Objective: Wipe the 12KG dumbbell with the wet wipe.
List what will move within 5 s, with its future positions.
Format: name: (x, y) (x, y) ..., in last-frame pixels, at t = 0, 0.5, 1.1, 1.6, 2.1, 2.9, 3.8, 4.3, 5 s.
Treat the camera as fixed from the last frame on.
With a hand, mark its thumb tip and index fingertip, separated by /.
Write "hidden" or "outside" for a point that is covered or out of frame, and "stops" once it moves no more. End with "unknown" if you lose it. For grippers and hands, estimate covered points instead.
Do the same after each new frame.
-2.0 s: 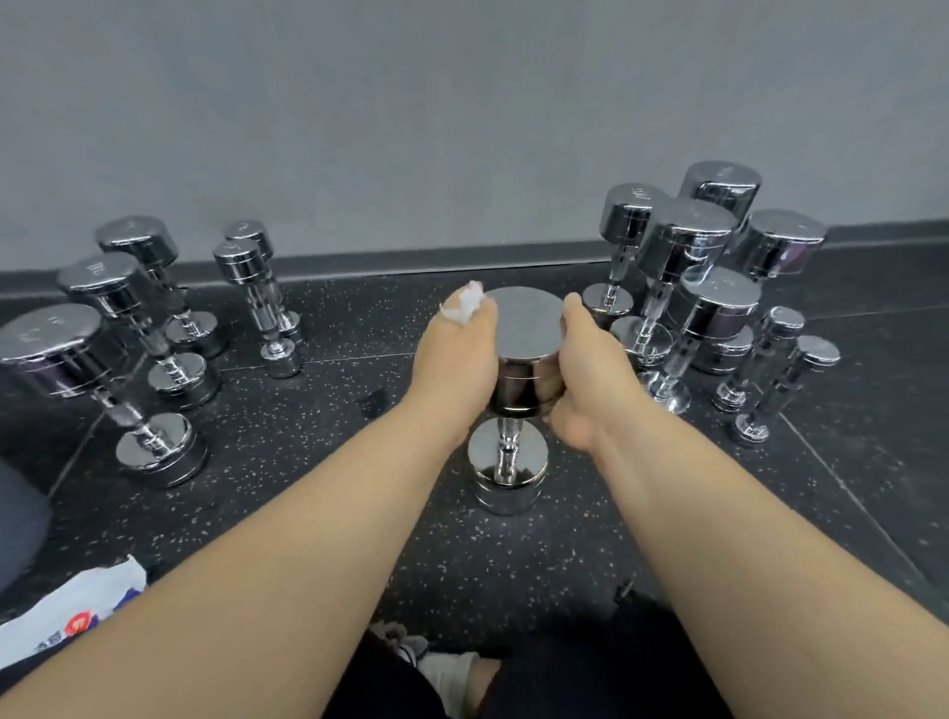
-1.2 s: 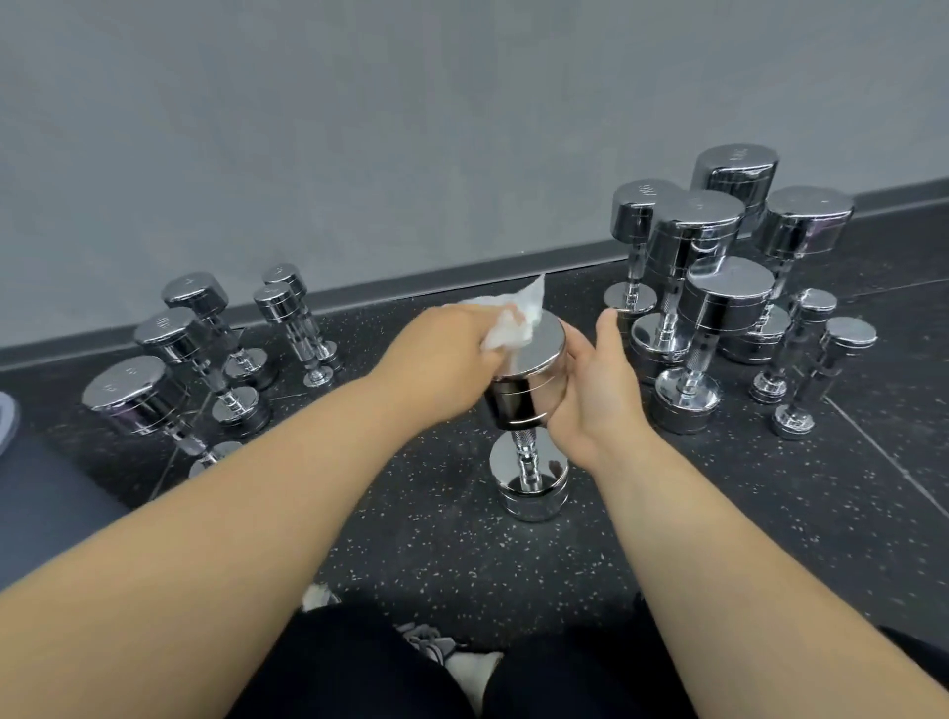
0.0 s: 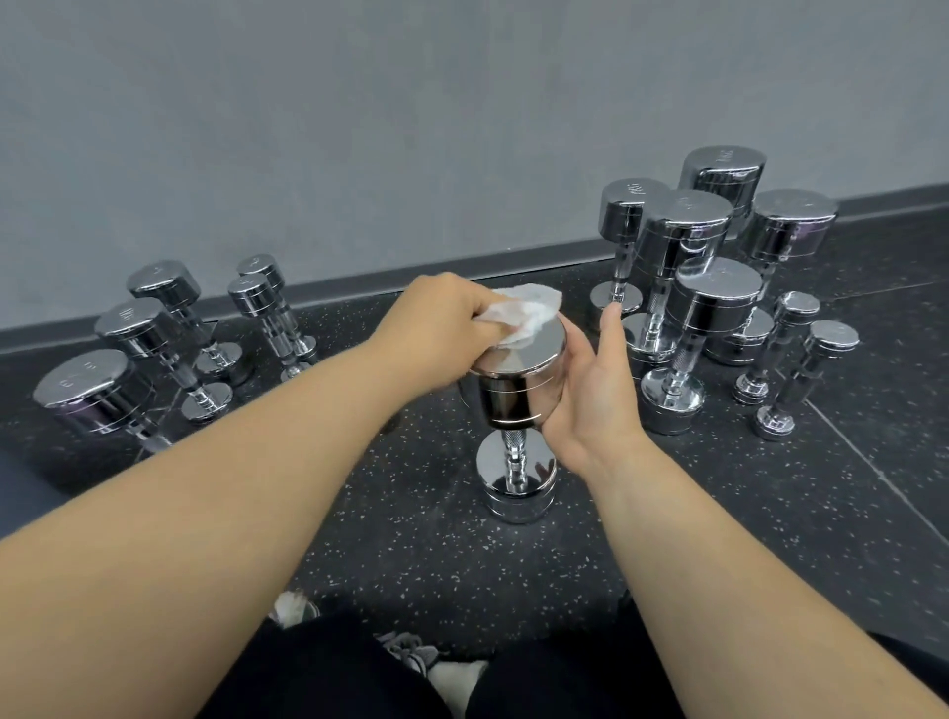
white wet wipe: (522, 313) (515, 310) (523, 336) (470, 340) (481, 347) (514, 390) (554, 310) (545, 311) (544, 304)
left hand: (496, 326)/(522, 328) (495, 322)/(485, 359) (525, 369)/(553, 349) (464, 355)/(468, 342) (482, 346)/(469, 293) (509, 404)/(504, 345) (472, 337)/(469, 296) (449, 321)/(476, 295) (448, 317)/(476, 295)
right hand: (606, 305)/(530, 312) (607, 305)/(531, 312) (600, 301)/(524, 315) (598, 304)/(526, 315) (592, 306)/(522, 317) (535, 338)/(533, 305) (569, 318)/(529, 330) (580, 289)/(531, 306) (579, 309)/(521, 340)

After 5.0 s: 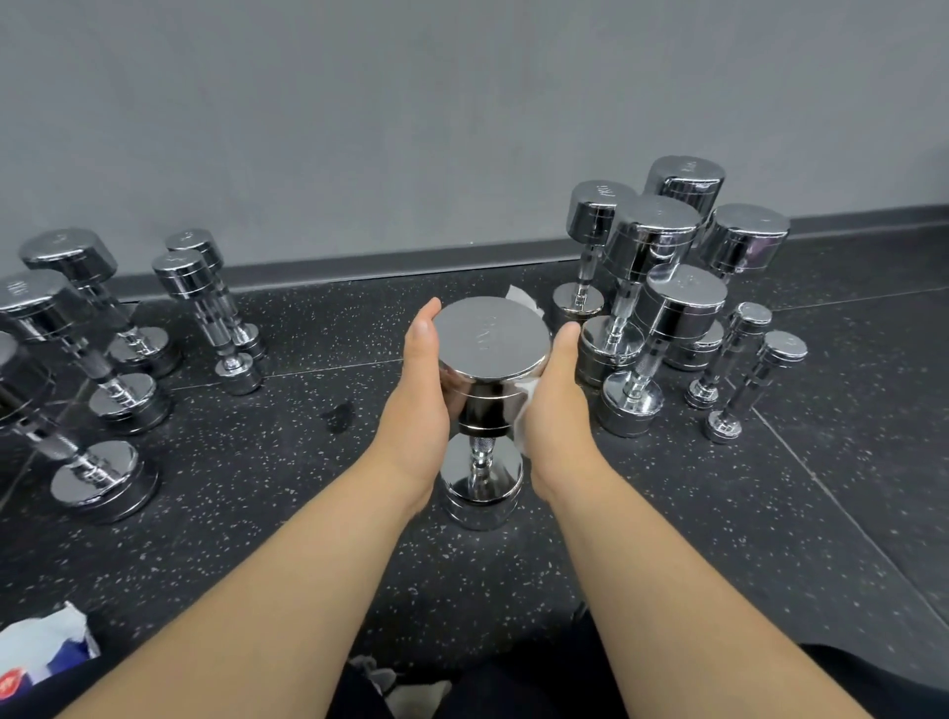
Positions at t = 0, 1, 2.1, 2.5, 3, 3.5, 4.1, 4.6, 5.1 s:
white wet wipe: (523, 302) (473, 406) (470, 404) (437, 365) (454, 347) (483, 317) (505, 339) (520, 244) (543, 273)
left hand: (423, 312)/(452, 288) (439, 422)/(444, 398) (411, 396)/(428, 414) (423, 369)/(457, 372) (432, 322)/(469, 347) (488, 309)/(479, 310) (535, 320)/(537, 280) (445, 311)/(472, 287) (437, 314)/(471, 288)
right hand: (561, 310)/(497, 339) (491, 408)/(497, 414) (525, 430)/(517, 429) (546, 305)/(504, 324) (549, 316)/(502, 314) (563, 331)/(550, 343) (513, 297)/(517, 273) (501, 282)/(486, 300) (541, 310)/(536, 324)

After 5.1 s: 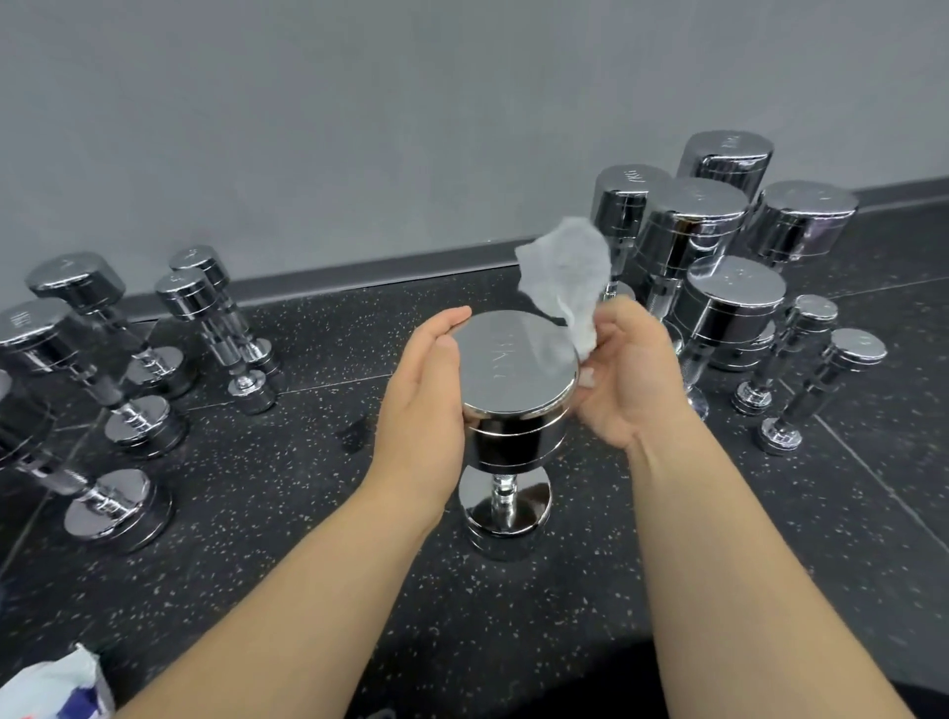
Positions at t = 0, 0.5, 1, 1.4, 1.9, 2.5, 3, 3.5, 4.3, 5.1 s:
large chrome dumbbell: (507, 440) (510, 437) (510, 434) (505, 448) (500, 458) (494, 468) (494, 468) (493, 451) (497, 452) (503, 474)
white wet wipe: (566, 279) (544, 318) (547, 380) (550, 428) (556, 430) (493, 544) (456, 424) (448, 450) (449, 297) (586, 420)
left hand: (444, 334)/(482, 302) (443, 339)/(478, 306) (443, 339)/(477, 310) (442, 347)/(474, 307) (437, 359)/(466, 337) (517, 514)/(525, 516) (431, 431)/(455, 398) (454, 371)/(478, 367) (458, 355)/(471, 365) (452, 450)/(439, 403)
right hand: (565, 321)/(560, 338) (534, 330)/(524, 334) (516, 348)/(486, 351) (544, 400)/(514, 388) (558, 390)/(536, 377) (492, 497)/(478, 509) (585, 425)/(571, 410) (549, 333)/(521, 333) (561, 329)/(518, 342) (591, 431)/(600, 392)

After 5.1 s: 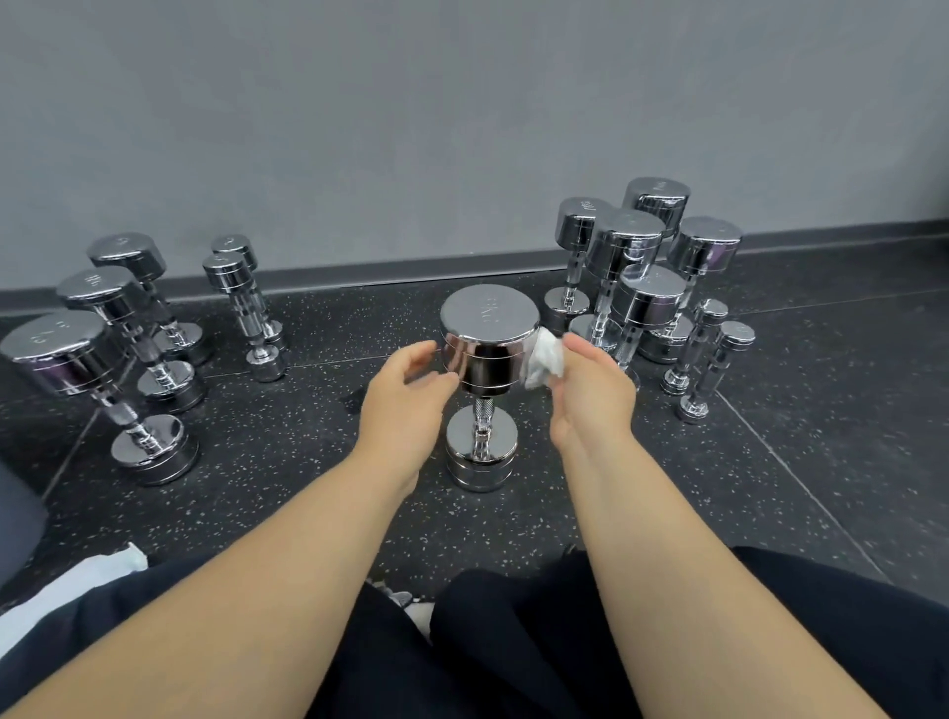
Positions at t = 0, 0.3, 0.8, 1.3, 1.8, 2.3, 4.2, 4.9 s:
white wet wipe: (543, 359) (529, 369) (516, 356) (501, 386) (488, 411) hidden hidden hidden
left hand: (453, 369)/(445, 338) (458, 338)/(478, 333) (465, 313)/(471, 323) (505, 348)/(480, 346) (462, 435)/(458, 412) (470, 445)/(471, 425) (463, 409)/(480, 381) (466, 408)/(483, 385)
right hand: (546, 366)/(553, 340) (530, 382)/(511, 354) (499, 360)/(481, 340) (502, 383)/(491, 401) (486, 413)/(483, 413) (499, 417)/(489, 398) (522, 424)/(507, 420) (493, 394)/(494, 391)

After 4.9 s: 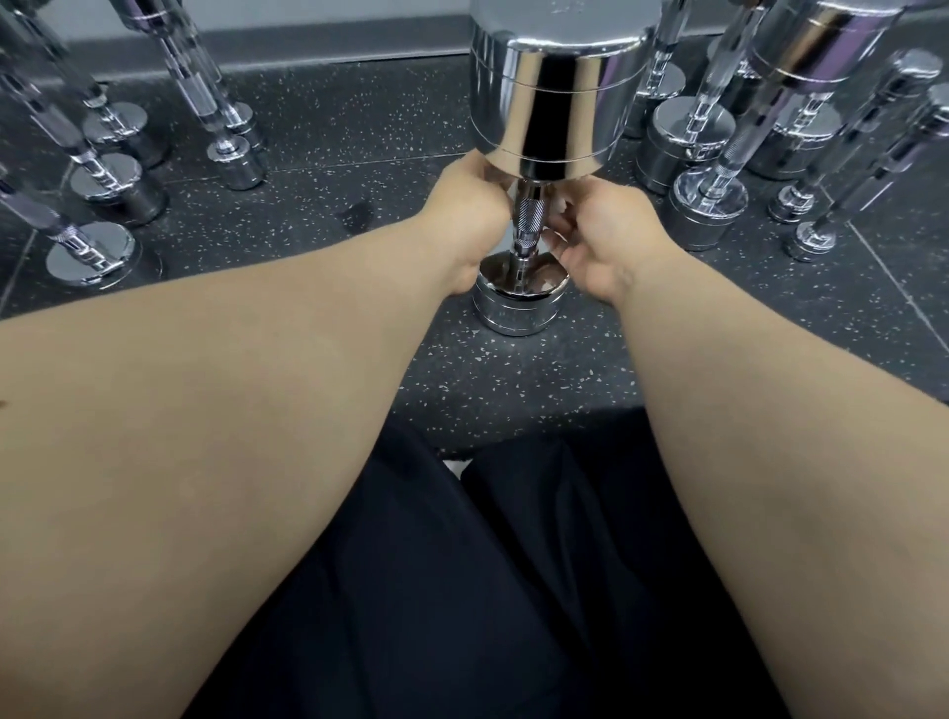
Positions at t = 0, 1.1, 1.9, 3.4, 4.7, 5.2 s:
white wet wipe: hidden (538, 219) (536, 236) (486, 290) (547, 260) (522, 271)
left hand: (505, 218)/(531, 184) (516, 247)/(528, 206) (515, 236)/(514, 223) (487, 261)/(508, 254) (459, 263)/(490, 247) (499, 266)/(509, 260)
right hand: (545, 198)/(549, 187) (539, 250)/(532, 219) (533, 272)/(547, 278) (583, 263)/(570, 226) (580, 259)/(557, 252) (572, 263)/(555, 255)

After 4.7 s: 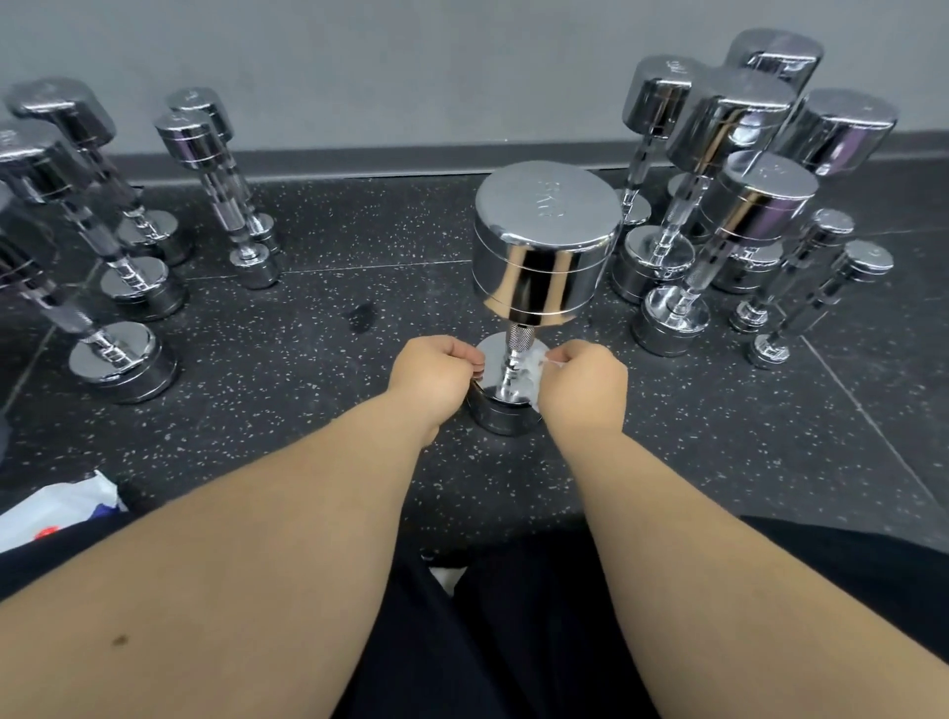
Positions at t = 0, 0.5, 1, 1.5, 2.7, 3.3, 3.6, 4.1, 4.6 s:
large chrome dumbbell: (528, 304) (528, 304) (528, 304) (528, 304) (530, 307) (525, 271) (531, 265) (523, 284) (526, 287)
white wet wipe: (534, 371) (512, 382) (523, 369) (535, 356) (614, 273) (566, 280) (549, 282) stops
left hand: (455, 372)/(484, 361) (492, 377)/(500, 372) (498, 333)/(494, 346) (484, 380)/(499, 342) (495, 226)/(527, 240) (533, 282)/(531, 302) (535, 283)/(531, 301) (511, 277)/(512, 302) (532, 278)/(530, 296)
right hand: (564, 372)/(543, 363) (556, 377)/(541, 370) (574, 370)/(565, 344) (559, 371)/(537, 385) (585, 303)/(585, 257) (541, 302)/(531, 321) (559, 302)/(547, 308) (548, 300)/(537, 301) (541, 275)/(553, 275)

